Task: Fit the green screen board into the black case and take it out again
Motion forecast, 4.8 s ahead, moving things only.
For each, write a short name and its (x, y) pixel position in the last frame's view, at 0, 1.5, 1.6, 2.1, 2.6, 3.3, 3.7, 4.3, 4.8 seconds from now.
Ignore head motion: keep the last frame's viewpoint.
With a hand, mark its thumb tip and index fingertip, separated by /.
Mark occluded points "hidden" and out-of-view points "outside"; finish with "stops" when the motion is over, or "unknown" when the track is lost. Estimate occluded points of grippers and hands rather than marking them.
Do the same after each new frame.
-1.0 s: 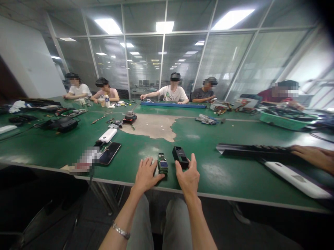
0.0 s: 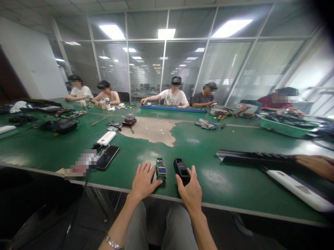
black plastic case: (182, 170) (161, 168) (161, 168) (163, 164) (182, 168) (183, 170) (180, 169) (162, 167) (161, 170)
right hand: (179, 174)/(195, 165) (157, 173)/(172, 162) (157, 173)/(173, 161) (161, 169)/(176, 158) (181, 172)/(196, 164) (180, 174)/(197, 166) (179, 172)/(194, 164) (160, 171)/(174, 159) (158, 176)/(173, 164)

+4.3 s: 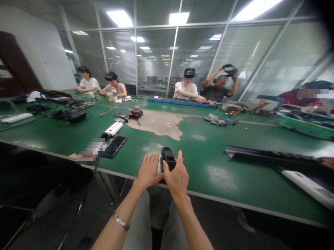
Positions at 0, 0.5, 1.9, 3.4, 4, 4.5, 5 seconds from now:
black plastic case: (169, 158) (168, 161) (186, 161) (167, 158) (168, 160) (177, 153) (187, 162)
right hand: (167, 161)/(182, 151) (164, 166)/(180, 156) (183, 165)/(201, 157) (164, 162)/(180, 153) (164, 165)/(178, 155) (174, 158)/(190, 150) (185, 166)/(200, 158)

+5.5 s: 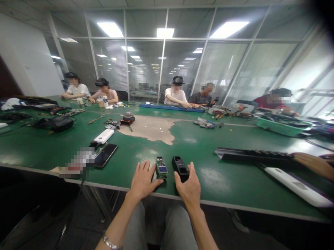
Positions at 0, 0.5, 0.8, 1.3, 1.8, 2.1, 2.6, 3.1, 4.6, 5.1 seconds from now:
black plastic case: (180, 167) (180, 167) (175, 164) (161, 163) (161, 166) (162, 167) (161, 163) (181, 164) (178, 163) (163, 162)
right hand: (177, 172)/(193, 163) (178, 172)/(193, 163) (175, 168)/(191, 160) (160, 164)/(175, 154) (159, 173)/(173, 162) (158, 174)/(173, 163) (160, 166)/(174, 157) (179, 169)/(195, 162) (176, 169)/(193, 161) (161, 164)/(177, 155)

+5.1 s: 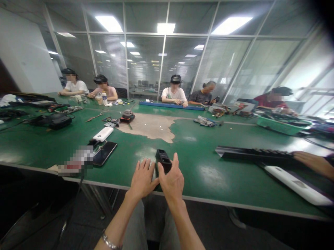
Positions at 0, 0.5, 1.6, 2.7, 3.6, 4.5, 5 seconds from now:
black plastic case: (164, 160) (161, 165) (162, 163) (181, 166) (179, 161) (161, 160) (162, 163)
right hand: (161, 163)/(177, 154) (160, 171)/(173, 160) (160, 168)/(175, 157) (176, 171)/(196, 163) (177, 166)/(194, 158) (160, 165)/(175, 154) (157, 168)/(174, 157)

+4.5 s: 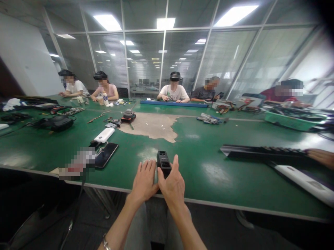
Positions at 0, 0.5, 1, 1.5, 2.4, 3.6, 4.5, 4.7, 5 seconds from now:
black plastic case: (164, 162) (164, 165) (164, 166) (167, 157) (186, 167) (164, 161) (164, 166) (164, 166) (164, 160)
right hand: (162, 168)/(178, 156) (160, 171)/(177, 158) (161, 171)/(174, 159) (165, 163)/(181, 151) (182, 172)/(199, 163) (161, 164)/(176, 152) (159, 174)/(176, 162) (160, 173)/(176, 161) (163, 167)/(177, 155)

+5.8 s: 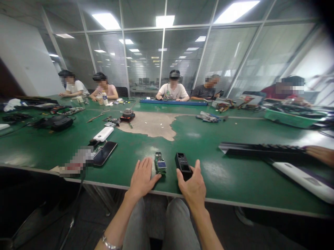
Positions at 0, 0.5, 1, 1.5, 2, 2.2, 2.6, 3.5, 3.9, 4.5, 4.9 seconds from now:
black plastic case: (183, 165) (183, 164) (164, 157) (160, 160) (160, 162) (160, 162) (166, 154) (183, 165) (183, 166) (164, 157) (161, 158)
right hand: (180, 170)/(199, 160) (180, 169)/(198, 161) (162, 161)/(178, 150) (158, 165)/(173, 152) (156, 166)/(173, 154) (158, 166)/(173, 154) (166, 158)/(184, 148) (179, 171)/(199, 162) (181, 171)/(199, 163) (162, 162)/(178, 151) (160, 161)/(175, 149)

